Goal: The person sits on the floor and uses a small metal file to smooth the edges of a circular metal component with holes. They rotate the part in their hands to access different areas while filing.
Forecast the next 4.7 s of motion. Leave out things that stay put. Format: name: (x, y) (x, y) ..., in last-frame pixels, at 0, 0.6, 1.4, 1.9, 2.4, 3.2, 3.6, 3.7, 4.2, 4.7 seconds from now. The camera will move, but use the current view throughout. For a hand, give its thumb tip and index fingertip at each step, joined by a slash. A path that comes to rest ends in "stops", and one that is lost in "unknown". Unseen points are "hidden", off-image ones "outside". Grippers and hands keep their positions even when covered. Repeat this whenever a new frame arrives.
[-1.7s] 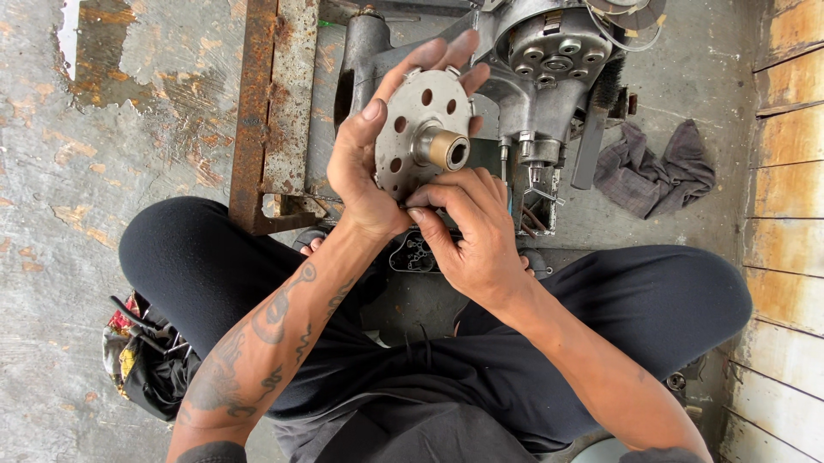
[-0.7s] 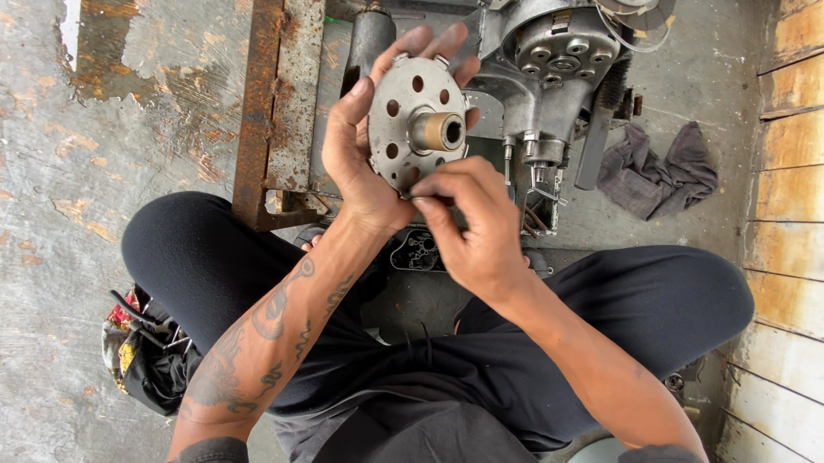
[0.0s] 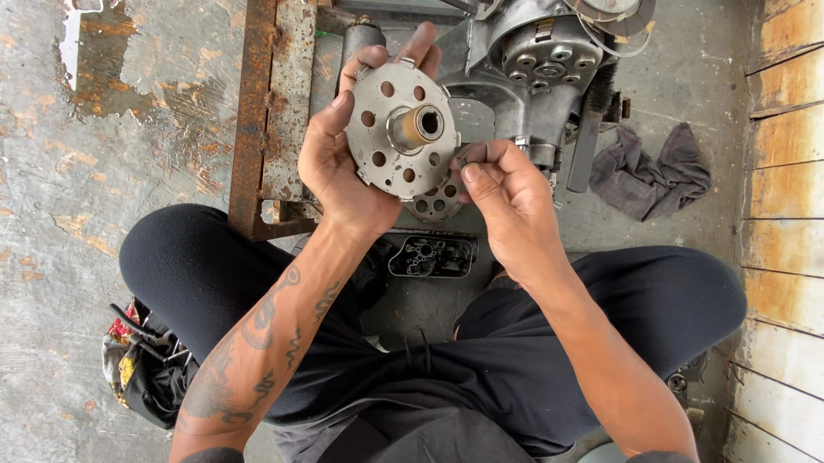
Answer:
round metal plate with holes and brass hub: (402, 130) (424, 123) (404, 127) (405, 133) (404, 135) (399, 118) (405, 129) (406, 131) (407, 131) (400, 129)
small dark file piece: (460, 162) (470, 148) (451, 169) (428, 169) (406, 181) (412, 192) (416, 198) (423, 193) (416, 189) (408, 186)
left hand: (344, 109)/(381, 72) (322, 89)/(426, 39) (360, 100)/(420, 45) (367, 109)/(414, 53) (360, 109)/(414, 63) (352, 94)/(414, 48) (366, 101)/(438, 39) (366, 103)/(437, 45) (367, 103)/(437, 49) (350, 101)/(415, 48)
right hand: (469, 176)/(461, 169) (480, 162)/(475, 159) (460, 178)/(462, 175) (437, 180)/(435, 180) (418, 190)/(416, 187) (418, 188)/(416, 189) (428, 198)/(421, 193) (432, 198)/(427, 191) (431, 197)/(436, 189) (417, 192)/(420, 188)

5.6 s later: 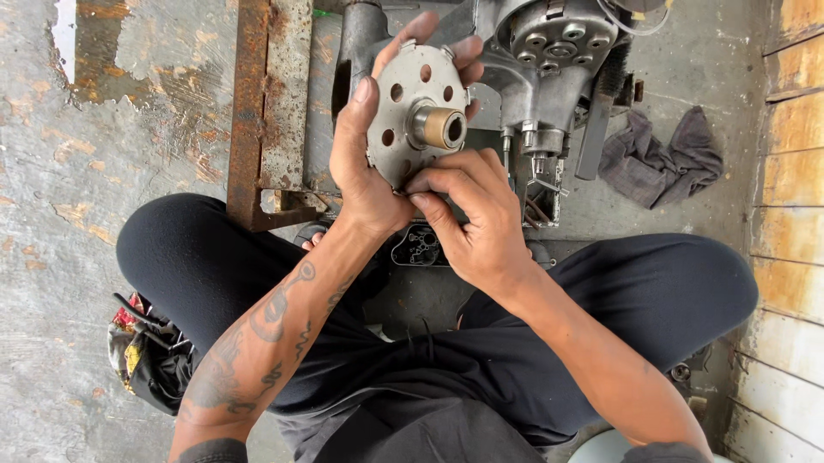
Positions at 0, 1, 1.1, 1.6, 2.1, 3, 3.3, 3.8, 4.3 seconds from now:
round metal plate with holes and brass hub: (416, 117) (405, 103) (413, 105) (394, 100) (379, 99) (397, 109) (407, 113) stops
small dark file piece: (404, 193) (448, 163) (447, 173) (438, 179) (425, 162) (433, 149) (429, 146) (438, 147) (447, 148)
left hand: (366, 93)/(431, 28) (340, 94)/(391, 17) (335, 86)/(402, 27) (310, 74)/(384, 6) (297, 77)/(359, 7) (332, 98)/(385, 21) (344, 97)/(396, 28) (353, 97)/(406, 30) (341, 87)/(406, 21)
right hand: (419, 197)/(415, 194) (460, 183)/(451, 177) (460, 180)/(453, 175) (447, 190)/(449, 180) (439, 176)/(442, 166) (441, 161)/(447, 164) (439, 158)/(441, 160) (446, 148)/(447, 147) (452, 157)/(454, 157)

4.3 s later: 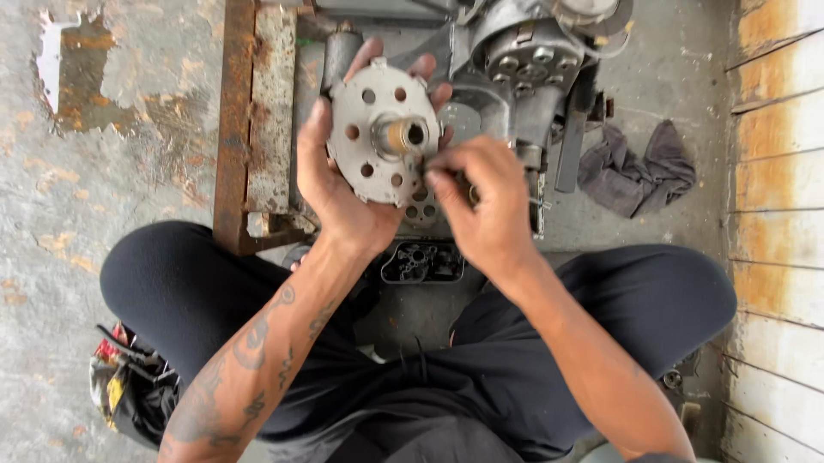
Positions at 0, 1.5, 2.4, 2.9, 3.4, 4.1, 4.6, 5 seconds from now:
round metal plate with holes and brass hub: (384, 134) (393, 137) (392, 137) (394, 144) (399, 146) (390, 140) (398, 145) (400, 145)
small dark file piece: (426, 167) hidden (433, 174) (400, 192) hidden hidden (428, 197) (418, 208)
left hand: (320, 114)/(381, 51) (342, 117)/(401, 55) (323, 109)/(396, 42) (340, 123)/(390, 63) (344, 121)/(398, 66) (328, 114)/(385, 64) (345, 107)/(414, 60) (347, 107)/(421, 62)
right hand: (431, 176)/(434, 176) (407, 214)/(408, 203) (441, 187)/(439, 181) (409, 202)/(410, 200) (445, 163)/(448, 171) (409, 204)/(411, 205) (435, 195)/(434, 194) (421, 211)/(421, 204)

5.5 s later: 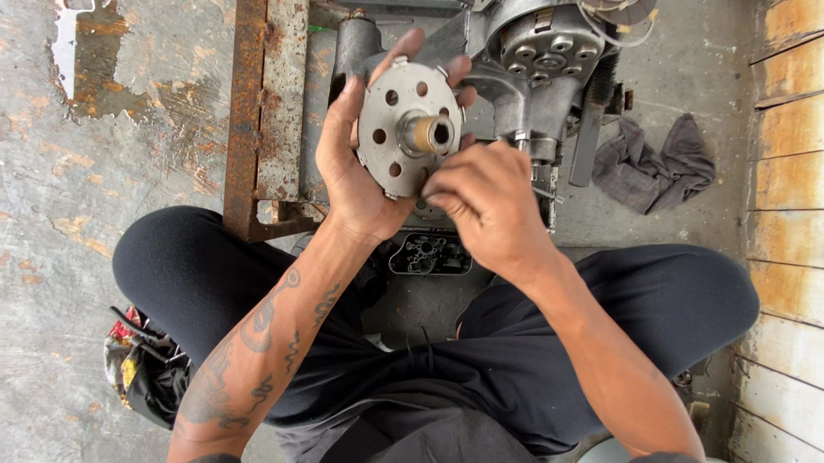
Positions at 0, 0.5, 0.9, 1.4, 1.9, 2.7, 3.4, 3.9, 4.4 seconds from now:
round metal plate with holes and brass hub: (408, 130) (405, 126) (406, 128) (413, 127) (406, 122) (411, 122) (413, 123) (413, 120) (396, 111)
small dark file piece: (420, 191) (411, 185) (408, 191) (404, 198) (440, 170) (441, 176) (420, 187) (422, 186) (448, 176)
left hand: (353, 89)/(419, 40) (347, 97)/(409, 44) (349, 103)/(407, 47) (361, 106)/(413, 47) (354, 116)/(406, 26) (350, 107)/(430, 26) (363, 105)/(432, 31) (357, 101)/(430, 28) (332, 89)/(412, 15)
right hand: (425, 204)/(430, 195) (419, 191)/(419, 189) (413, 192)/(407, 194) (417, 195)/(412, 194) (448, 185)/(447, 185) (453, 183)/(448, 172) (431, 193)/(431, 185) (431, 185)/(430, 187) (454, 185)/(456, 178)

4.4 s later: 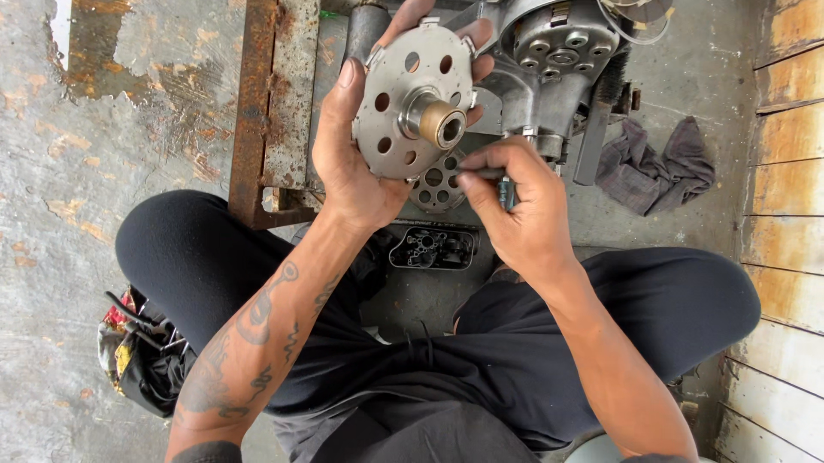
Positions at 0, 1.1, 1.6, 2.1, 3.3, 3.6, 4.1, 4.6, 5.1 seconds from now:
round metal plate with holes and brass hub: (413, 103) (415, 103) (427, 114) (427, 114) (421, 106) (421, 105) (407, 102) (423, 114) (422, 112)
small dark file piece: (458, 171) (465, 176) (434, 184) (431, 184) (441, 178) (432, 180) (462, 156) (436, 161) (424, 170)
left hand: (353, 78)/(433, 6) (359, 74)/(432, 6) (381, 81)/(450, 24) (377, 81)/(448, 22) (365, 77)/(440, 10) (366, 78)/(438, 9) (344, 70)/(411, 9) (376, 94)/(428, 27) (370, 91)/(425, 29)
right hand: (465, 180)/(467, 173) (480, 179)/(456, 179) (444, 189)/(441, 181) (439, 186)/(438, 180) (447, 183)/(446, 180) (442, 185)/(437, 179) (471, 162)/(474, 160) (446, 172)/(445, 171) (435, 182)/(434, 179)

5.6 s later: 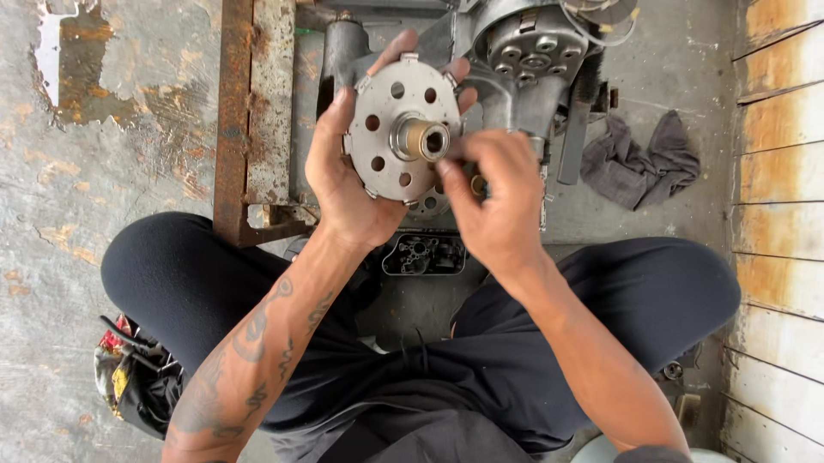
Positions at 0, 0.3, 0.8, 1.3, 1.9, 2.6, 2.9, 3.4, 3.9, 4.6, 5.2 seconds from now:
round metal plate with holes and brass hub: (403, 130) (406, 136) (408, 139) (403, 136) (399, 131) (379, 120) (409, 130) (396, 137) stops
small dark file piece: (404, 194) (403, 201) (403, 213) (425, 182) (412, 196) (463, 157) (465, 155) (458, 157) hidden hidden (408, 205)
left hand: (344, 103)/(415, 46) (356, 104)/(419, 57) (355, 108)/(421, 62) (353, 110)/(412, 57) (348, 105)/(407, 48) (319, 100)/(371, 34) (308, 98)/(399, 47) (349, 109)/(403, 48) (353, 113)/(408, 52) (349, 107)/(417, 45) (347, 116)/(417, 44)
right hand: (441, 165)/(448, 166) (442, 169)/(451, 165) (411, 215)/(412, 211) (433, 182)/(433, 184) (420, 196)/(421, 195) (471, 169)/(472, 164) (469, 168)/(462, 166) (466, 170)/(466, 167) (424, 181)/(430, 181) (405, 210)/(409, 205) (417, 209)/(417, 203)

